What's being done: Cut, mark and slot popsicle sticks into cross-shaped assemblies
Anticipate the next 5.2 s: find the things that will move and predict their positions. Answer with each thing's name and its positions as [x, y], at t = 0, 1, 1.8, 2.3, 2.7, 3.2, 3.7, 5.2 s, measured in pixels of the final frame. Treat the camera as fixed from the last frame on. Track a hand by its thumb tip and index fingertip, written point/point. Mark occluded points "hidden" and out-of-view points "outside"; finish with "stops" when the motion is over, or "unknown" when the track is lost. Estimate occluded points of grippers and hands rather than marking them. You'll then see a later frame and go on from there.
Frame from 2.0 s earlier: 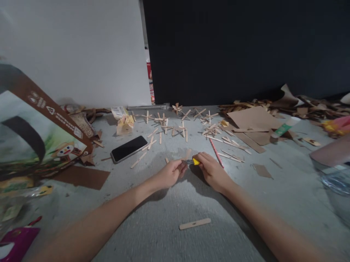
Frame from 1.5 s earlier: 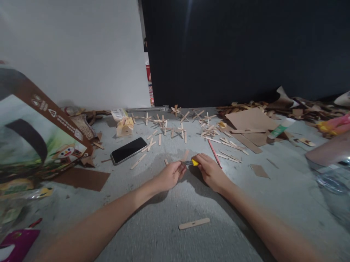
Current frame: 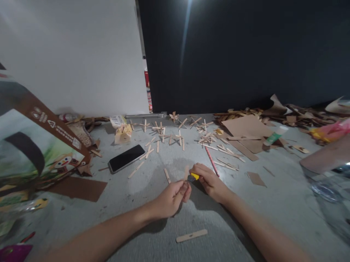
yellow and black utility knife: [195, 177] [199, 174] [190, 179] [189, 179] [188, 178] [186, 171] [183, 169] [189, 173]
wooden popsicle stick: [185, 177] [178, 169] stops
left hand: [188, 183]/[185, 198] [177, 172]/[177, 172] [177, 173]/[178, 177] [177, 173]/[177, 177] [177, 173]/[177, 177] [174, 173]/[177, 177] [176, 174]/[177, 179] [176, 173]/[176, 181]
right hand: [197, 176]/[190, 180] [195, 175]/[190, 166] [196, 184]/[183, 172] [198, 186]/[184, 172] [198, 183]/[183, 173] [194, 174]/[187, 171] [191, 171]/[189, 174] [190, 176]/[194, 179]

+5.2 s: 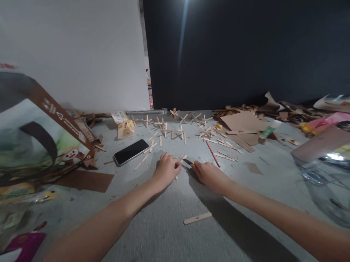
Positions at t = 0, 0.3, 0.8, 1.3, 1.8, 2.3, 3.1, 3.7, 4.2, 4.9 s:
yellow and black utility knife: [191, 164] [191, 165] [191, 165] [190, 165] [191, 166] [190, 166] [190, 167] [190, 150] [196, 149] [190, 153]
wooden popsicle stick: [182, 160] [182, 160] [182, 161] [182, 161] [182, 161] [181, 161] [181, 160] [178, 160] [178, 151] [176, 152]
left hand: [179, 164]/[179, 171] [179, 165]/[179, 171] [179, 164]/[179, 170] [179, 164]/[179, 171] [178, 164]/[178, 171] [178, 165]/[179, 171] [178, 164]/[179, 171] [175, 161]/[177, 165] [182, 151]/[181, 152] [181, 154]/[180, 156]
right hand: [193, 167]/[196, 170] [193, 167]/[195, 170] [192, 168]/[195, 170] [192, 168]/[195, 170] [193, 168]/[195, 171] [192, 168]/[195, 171] [192, 168]/[196, 177] [184, 155]/[186, 157] [186, 149]/[190, 155] [193, 153]/[184, 152]

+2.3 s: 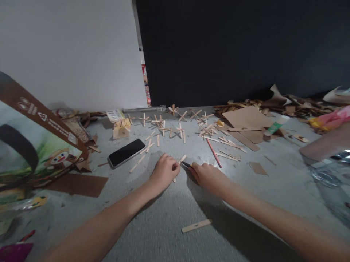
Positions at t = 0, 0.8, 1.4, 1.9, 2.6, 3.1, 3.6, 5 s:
yellow and black utility knife: [190, 167] [189, 168] [189, 150] [195, 150] [189, 154] [189, 153] [189, 154] [184, 164]
wooden popsicle stick: [180, 162] [179, 162] [177, 161] [176, 152] [173, 153] [175, 152] [176, 153] [175, 157]
left hand: [176, 166]/[178, 173] [177, 166]/[177, 173] [174, 162]/[175, 167] [180, 152]/[179, 153] [179, 156]/[178, 157] [181, 156]/[180, 165] [179, 156]/[177, 168] [173, 157]/[175, 159]
right hand: [192, 169]/[195, 172] [192, 170]/[196, 179] [182, 156]/[185, 157] [184, 150]/[188, 156] [192, 153]/[182, 153] [193, 152]/[184, 151] [195, 154]/[184, 153] [193, 169]/[181, 160]

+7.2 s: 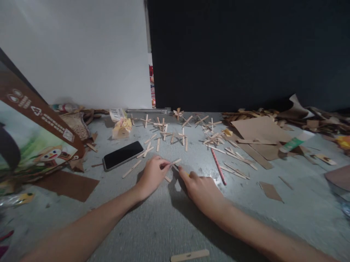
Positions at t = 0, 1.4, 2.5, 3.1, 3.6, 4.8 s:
yellow and black utility knife: [182, 174] [183, 173] [183, 171] [185, 169] [189, 166] [188, 169]
left hand: [169, 165]/[173, 165] [169, 165]/[172, 167] [169, 164]/[172, 166] [170, 165]/[170, 172] [177, 175]/[175, 171] [178, 178]/[179, 166]
right hand: [190, 180]/[178, 170] [188, 179]/[178, 171] [189, 178]/[179, 172] [190, 176]/[182, 168] [191, 169]/[193, 169] [188, 171]/[192, 174]

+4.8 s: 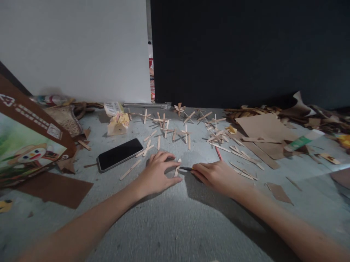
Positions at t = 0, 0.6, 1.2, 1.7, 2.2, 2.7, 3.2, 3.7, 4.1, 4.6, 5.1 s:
left hand: [181, 179]/[182, 166] [181, 180]/[182, 167] [181, 180]/[180, 169] [180, 180]/[182, 163] [179, 180]/[183, 162] [178, 176]/[183, 156] [185, 174]/[180, 155] [184, 173]/[181, 155] [184, 173]/[181, 154] [181, 176]/[185, 159] [182, 177]/[185, 160]
right hand: [192, 171]/[196, 174] [192, 172]/[197, 175] [190, 171]/[194, 173] [190, 171]/[196, 173] [193, 168]/[203, 178] [193, 166]/[183, 161] [195, 168]/[182, 165] [195, 168]/[182, 166] [195, 168]/[182, 164] [193, 171]/[181, 168] [192, 172]/[179, 169]

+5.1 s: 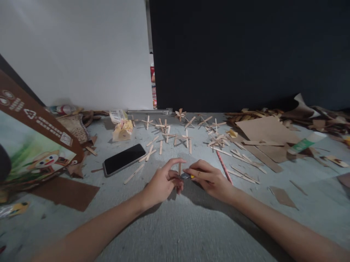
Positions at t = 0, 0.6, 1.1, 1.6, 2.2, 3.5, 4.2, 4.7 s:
yellow and black utility knife: [192, 176] [191, 177] [194, 179] [197, 169] [198, 171] [201, 190] [199, 197] [198, 197]
wooden popsicle stick: [179, 174] [179, 174] [182, 177] [177, 172] [179, 170] [178, 162] stops
left hand: [183, 181]/[186, 165] [185, 181]/[186, 165] [190, 184]/[190, 164] [185, 176]/[181, 158] [189, 177]/[181, 153] [181, 168]/[181, 168] [183, 168]/[177, 178] [180, 170]/[176, 180]
right hand: [193, 176]/[181, 173] [192, 175]/[181, 172] [193, 175]/[182, 175] [198, 167]/[188, 166] [199, 170]/[189, 169] [191, 173]/[190, 182] [187, 177]/[183, 180] [186, 178]/[185, 183]

